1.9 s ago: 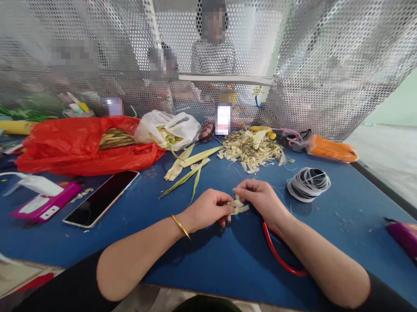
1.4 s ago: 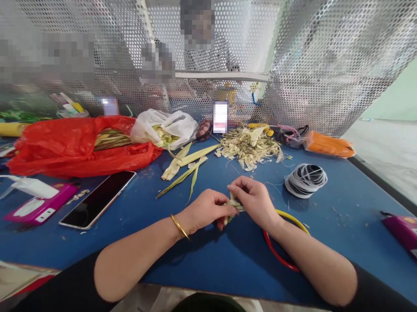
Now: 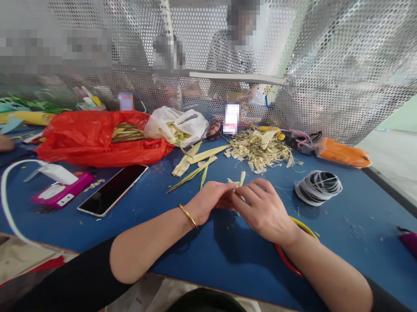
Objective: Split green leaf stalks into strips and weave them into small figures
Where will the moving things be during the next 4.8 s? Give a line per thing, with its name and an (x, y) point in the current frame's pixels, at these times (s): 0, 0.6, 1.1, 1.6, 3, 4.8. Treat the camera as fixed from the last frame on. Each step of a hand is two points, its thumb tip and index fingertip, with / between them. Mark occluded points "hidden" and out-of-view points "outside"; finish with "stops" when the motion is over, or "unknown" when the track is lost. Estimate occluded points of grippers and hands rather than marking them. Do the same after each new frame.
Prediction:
small woven leaf figure: (237, 185) (234, 186) (236, 190) (239, 196) (239, 193) (234, 190)
left hand: (243, 186)/(241, 196) (243, 184)/(237, 193) (247, 190)/(243, 193) (247, 201)/(245, 201) (247, 199)/(240, 209) unknown
right hand: (237, 200)/(232, 200) (234, 206)/(233, 210) (242, 182)/(242, 186) (241, 187)/(239, 182) (239, 189)/(239, 194) (241, 186)/(241, 192)

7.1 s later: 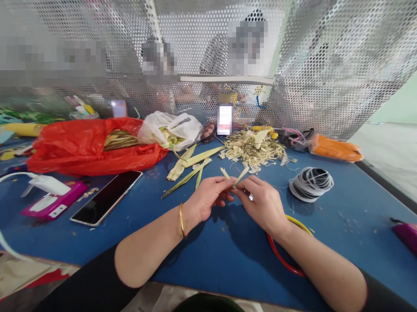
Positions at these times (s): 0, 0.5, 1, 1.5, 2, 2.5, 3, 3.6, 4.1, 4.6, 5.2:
small woven leaf figure: (234, 182) (234, 182) (234, 181) (232, 181) (239, 197) (237, 192) (237, 187) (235, 182) (229, 177) (232, 181) (231, 181)
left hand: (240, 179)/(238, 185) (239, 180)/(235, 183) (237, 183)/(234, 178) (235, 182)/(233, 176) (248, 199)/(244, 206) (247, 189)/(243, 198) (244, 186)/(242, 194) (240, 191)/(239, 190) (232, 179)/(236, 176) (237, 183)/(238, 181) (232, 172)/(237, 179)
right hand: (236, 189)/(237, 193) (239, 187)/(240, 194) (237, 190)/(239, 198) (234, 193)/(238, 203) (237, 185)/(240, 194) (242, 177)/(242, 184) (247, 177)/(247, 179) (233, 198)/(233, 205) (239, 186)/(239, 182) (238, 191)/(245, 206) (244, 179)/(243, 176)

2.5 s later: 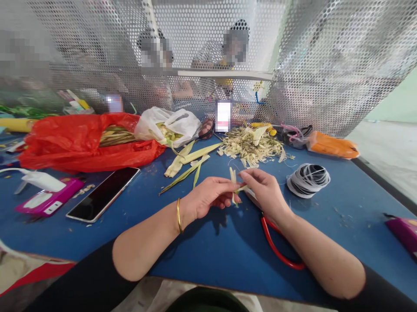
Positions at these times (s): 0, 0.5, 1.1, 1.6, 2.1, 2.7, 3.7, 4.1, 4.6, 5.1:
small woven leaf figure: (235, 188) (235, 183) (233, 178) (227, 173) (230, 177) (229, 177) (236, 193) (226, 179) (232, 177) (222, 191)
left hand: (245, 185)/(241, 194) (241, 181)/(240, 190) (238, 187)/(237, 186) (230, 175)/(233, 172) (235, 180)/(235, 177) (230, 168)/(235, 175) (245, 191)/(238, 201) (237, 176)/(233, 181) (235, 172)/(237, 175) (230, 187)/(223, 196)
right hand: (240, 173)/(240, 180) (244, 173)/(245, 175) (230, 194)/(231, 201) (237, 182)/(237, 178) (235, 187)/(242, 202) (242, 175)/(241, 172) (238, 177)/(237, 186) (237, 181)/(236, 191) (240, 180)/(233, 182) (261, 117)/(263, 115)

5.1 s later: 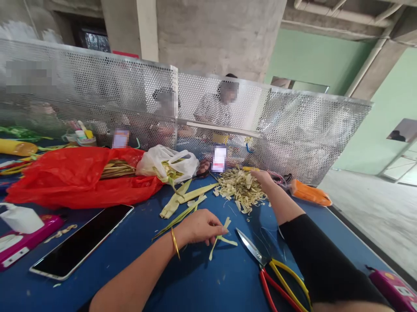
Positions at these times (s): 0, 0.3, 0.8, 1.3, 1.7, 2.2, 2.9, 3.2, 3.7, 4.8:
short pale leaf piece: (249, 178) (260, 168) (256, 183) (237, 194) (236, 201) (221, 199) (236, 201) (238, 207) (235, 204) (238, 208)
left hand: (229, 233)/(221, 243) (221, 202)/(220, 210) (244, 191)/(244, 194) (240, 192)/(238, 195) (237, 194)/(232, 198) (218, 189)/(218, 191) (248, 212)/(244, 213) (244, 208)/(238, 208) (243, 207)/(237, 208) (236, 205)/(232, 207)
right hand: (251, 165)/(252, 163) (259, 170)/(259, 169) (260, 187)/(258, 177) (243, 192)/(241, 187) (247, 192)/(246, 188) (280, 177)/(280, 177) (246, 214)/(248, 224) (251, 214)/(248, 220) (254, 213)/(254, 218) (258, 203)/(259, 195)

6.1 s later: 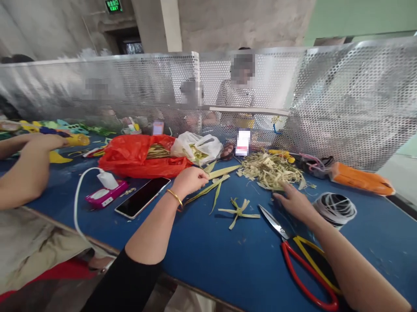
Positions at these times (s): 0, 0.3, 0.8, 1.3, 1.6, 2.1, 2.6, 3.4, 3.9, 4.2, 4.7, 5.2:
long narrow green leaf: (205, 190) (217, 181) (224, 179) (245, 194) (250, 196) (199, 174) (218, 179) stops
broad yellow-green leaf: (222, 172) (222, 172) (222, 172) (222, 172) (222, 172) (222, 172) (222, 172) (227, 170) (226, 170) (240, 154) (273, 183) (273, 182)
left hand: (209, 182)/(208, 184) (219, 187)/(211, 189) (217, 181)/(219, 187) (240, 198)/(237, 196) (237, 194)/(235, 197) (203, 165)/(202, 174) (196, 180)/(197, 179) (218, 173)/(220, 175) (214, 172)/(216, 173) (225, 162)/(227, 162) (257, 184)/(261, 195) (257, 192)/(253, 199)
right hand: (276, 193)/(271, 188) (270, 193)/(270, 186) (269, 191)/(266, 183) (260, 195)/(257, 202) (260, 194)/(262, 201) (268, 186)/(267, 191) (262, 192)/(262, 196) (256, 199)/(257, 205) (255, 204)/(253, 209) (261, 194)/(259, 195) (269, 187)/(265, 191) (264, 191)/(266, 197)

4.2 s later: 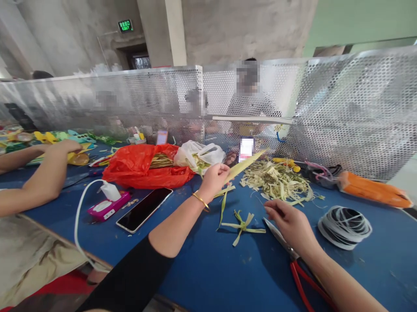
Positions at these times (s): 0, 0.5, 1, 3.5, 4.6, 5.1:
broad yellow-green leaf: (242, 166) (278, 197) (277, 196) (230, 199) stops
left hand: (227, 173)/(230, 172) (261, 198)/(265, 210) (262, 206)/(257, 214) (198, 161)/(186, 150) (161, 158)/(158, 156) (169, 161)/(167, 156)
right hand: (266, 208)/(263, 209) (273, 202)/(269, 205) (269, 206)/(270, 212) unknown

